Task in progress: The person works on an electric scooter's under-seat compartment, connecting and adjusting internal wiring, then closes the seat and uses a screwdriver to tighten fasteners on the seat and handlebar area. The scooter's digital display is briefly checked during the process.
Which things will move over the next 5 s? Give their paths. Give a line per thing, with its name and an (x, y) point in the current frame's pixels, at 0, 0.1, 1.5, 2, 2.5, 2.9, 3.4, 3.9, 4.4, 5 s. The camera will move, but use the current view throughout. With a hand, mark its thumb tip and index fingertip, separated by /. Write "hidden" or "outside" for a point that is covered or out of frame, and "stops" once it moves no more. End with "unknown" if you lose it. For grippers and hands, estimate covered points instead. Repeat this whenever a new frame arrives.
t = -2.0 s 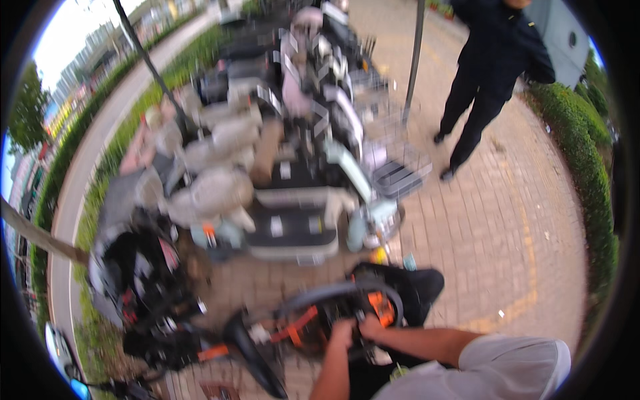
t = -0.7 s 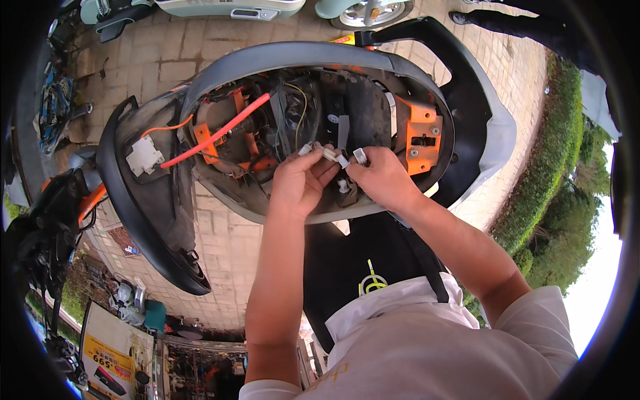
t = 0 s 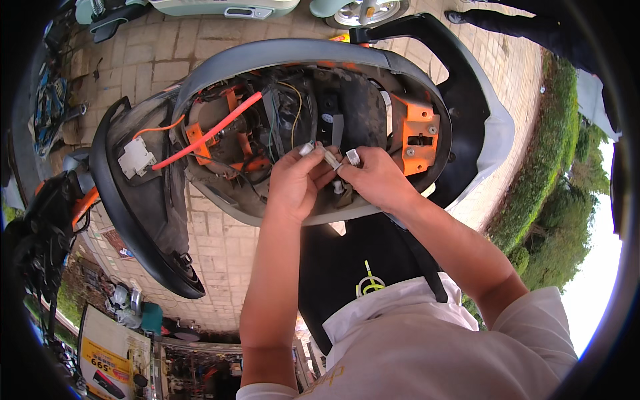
wire bundle with white plastic connectors: (332, 159) (332, 158) (335, 160) (335, 156) (331, 152) (335, 150) (338, 146) (340, 146) (340, 145) (345, 139)
left hand: (318, 149)/(322, 145) (319, 149)/(322, 145) (322, 149)/(327, 147) (317, 145)/(319, 145) (317, 142)/(323, 140) (323, 140)/(329, 132) (331, 140)/(330, 134) (332, 141)/(331, 135) (332, 139)/(331, 132) (335, 130)/(333, 127)
right hand: (344, 168)/(347, 173) (343, 168)/(347, 174) (343, 166)/(345, 171) (342, 167)/(340, 154) (333, 171)/(340, 175) (333, 169)/(339, 177) (334, 160)/(337, 180) (336, 159)/(341, 170) (341, 159)/(349, 173) (345, 152)/(348, 157)

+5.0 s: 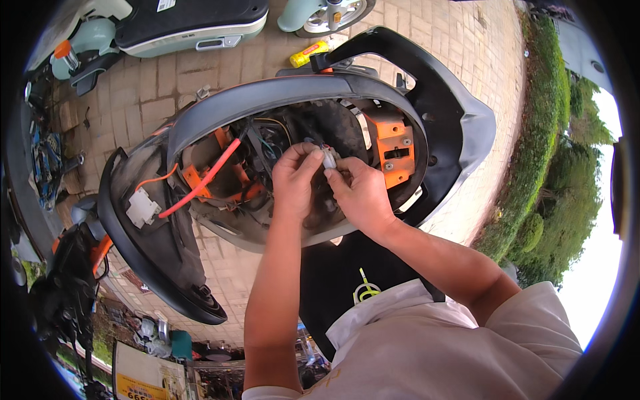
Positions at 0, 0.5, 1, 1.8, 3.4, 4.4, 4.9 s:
wire bundle with white plastic connectors: (329, 159) (327, 156) (328, 153) (313, 145) (320, 149) (323, 155) (325, 154)
left hand: (317, 152)/(316, 149) (321, 136)/(325, 144) (319, 134)/(318, 145) (302, 126)/(306, 129) (311, 132)/(314, 141) (314, 133)/(323, 141) (322, 143)/(322, 149)
right hand: (330, 172)/(335, 175) (331, 169)/(335, 166) (330, 168)/(336, 167) (317, 151)/(326, 152) (321, 162)/(329, 162) (325, 170)/(332, 170) (321, 168)/(330, 167)

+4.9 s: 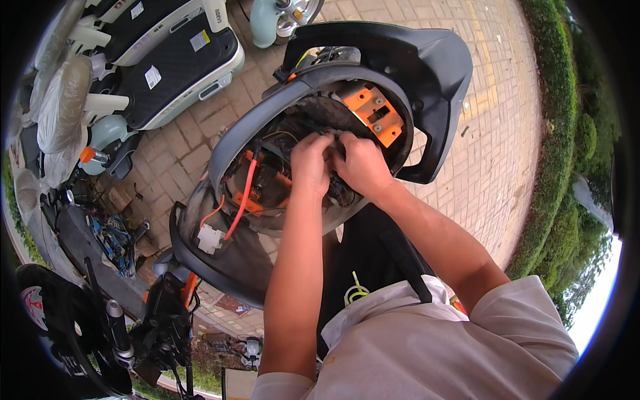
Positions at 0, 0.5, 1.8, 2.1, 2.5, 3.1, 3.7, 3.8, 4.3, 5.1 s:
left hand: (327, 131)/(328, 136) (315, 130)/(326, 129) (317, 138)/(331, 135) (317, 142)/(327, 131) (347, 174)/(342, 159) (322, 158)/(326, 156) (334, 159)/(334, 154) (331, 156)/(330, 151) (333, 160)/(336, 154) (332, 163)/(333, 161)
right hand: (336, 151)/(343, 148) (336, 151)/(340, 146) (332, 153)/(339, 149) (338, 158)/(345, 148) (365, 169)/(360, 152) (341, 161)/(349, 158) (346, 156)/(344, 149) (348, 158)/(346, 148) (347, 158)/(344, 147) (347, 155)/(348, 155)

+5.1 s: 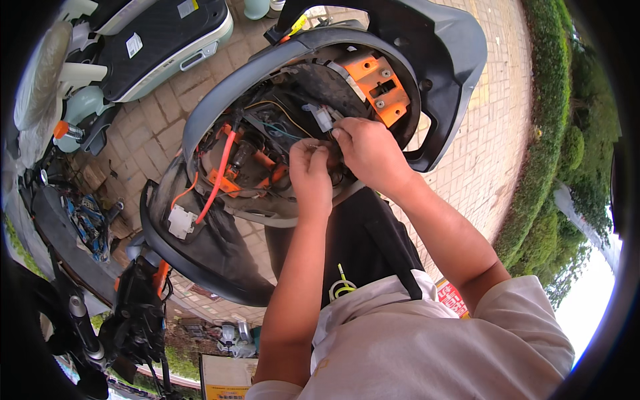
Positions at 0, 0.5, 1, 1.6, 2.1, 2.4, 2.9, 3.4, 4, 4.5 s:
wire bundle with white plastic connectors: (325, 119) (317, 127) (316, 130) (320, 128) (321, 128) (322, 119) (328, 127) hidden hidden (326, 126)
left hand: (321, 142)/(321, 139) (308, 130)/(317, 127) (302, 134)/(316, 129) (307, 127)/(319, 126) (304, 137)/(302, 141) (295, 141)/(276, 133) (307, 148)/(308, 142) (334, 124)/(327, 129) (328, 116)/(334, 121) (317, 110)/(320, 119)
right hand: (340, 134)/(340, 133) (330, 159)/(323, 132) (330, 157)/(324, 134) (322, 159)/(325, 151) (332, 155)/(333, 136) (332, 140)/(333, 131) (354, 152)/(348, 144) (352, 155)/(352, 151) (339, 127)/(339, 123) (336, 145)/(342, 141)

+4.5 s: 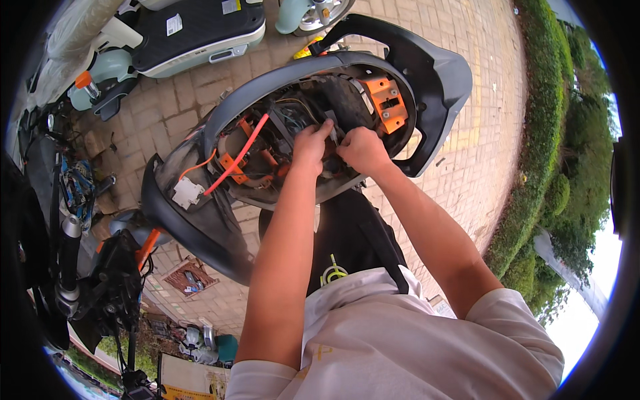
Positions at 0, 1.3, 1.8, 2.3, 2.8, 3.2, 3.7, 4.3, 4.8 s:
bunch of keys with green tag: hidden hidden hidden hidden hidden hidden (350, 185) (335, 312) (112, 319)
left hand: (329, 119)/(330, 127) (334, 121)/(333, 127) (336, 123)/(334, 127) (335, 121)/(335, 128) (335, 121)/(335, 128) (336, 121)/(335, 129) (302, 200)/(300, 196) (269, 328)/(274, 319) (242, 314)/(236, 307)
right hand: (341, 150)/(345, 149) (342, 150)/(349, 154) (341, 148)/(349, 152) (344, 149)/(346, 150) (343, 146)/(346, 148) (342, 143)/(347, 145) (357, 191)/(363, 189) (322, 315)/(327, 307) (115, 316)/(114, 309)

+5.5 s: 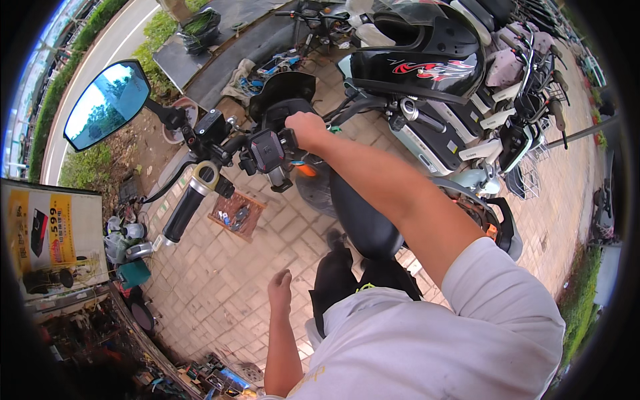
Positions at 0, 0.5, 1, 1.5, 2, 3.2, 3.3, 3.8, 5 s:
black and orange electric scooter: (395, 205) (395, 205) (395, 205) (369, 199) (377, 203) stops
left hand: (288, 275)/(288, 271) (290, 279)/(290, 275) (219, 261)/(220, 250) (159, 167)/(150, 167) (141, 159)/(129, 155) (150, 160)/(138, 158) (152, 163)/(139, 162) (157, 163)/(146, 165) (149, 159)/(136, 159)
right hand: (295, 131)/(295, 132) (289, 130)/(292, 129) (382, 134)/(387, 126) (409, 122)/(409, 108) (415, 115)/(418, 107) (418, 113)/(421, 98) stops

